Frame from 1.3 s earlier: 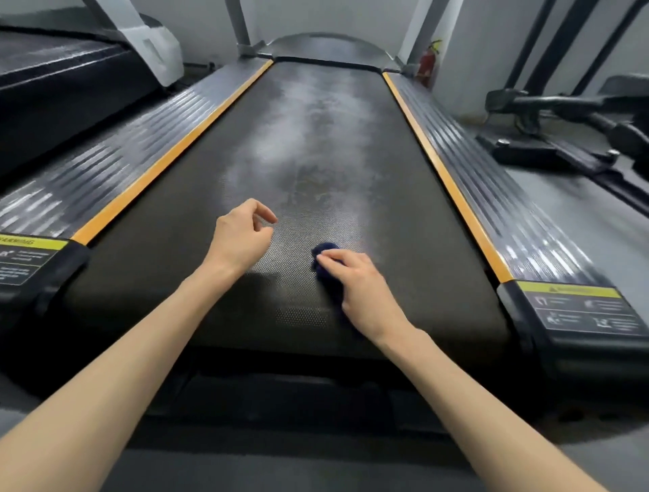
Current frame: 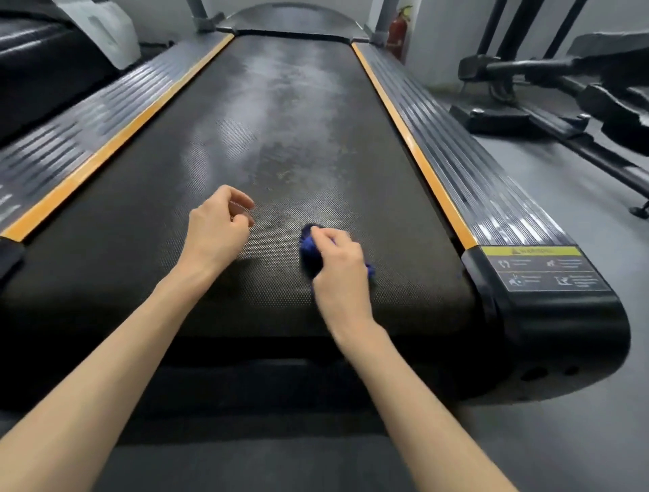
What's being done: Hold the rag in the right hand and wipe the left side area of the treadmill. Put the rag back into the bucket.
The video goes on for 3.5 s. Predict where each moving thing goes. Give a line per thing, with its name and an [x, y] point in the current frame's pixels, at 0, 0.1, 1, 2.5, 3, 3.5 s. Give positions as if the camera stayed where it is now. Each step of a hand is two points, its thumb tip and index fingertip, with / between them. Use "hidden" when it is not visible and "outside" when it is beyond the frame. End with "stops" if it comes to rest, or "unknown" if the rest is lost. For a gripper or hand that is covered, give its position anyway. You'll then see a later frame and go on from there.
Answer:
dark blue rag: [319, 252] [276, 259] [26, 248] hidden hidden hidden
left hand: [234, 213]/[250, 202] [226, 209]/[242, 195] outside/[9, 238] unknown
right hand: [331, 265]/[321, 228] [247, 267]/[233, 244] [33, 235]/[12, 198] unknown

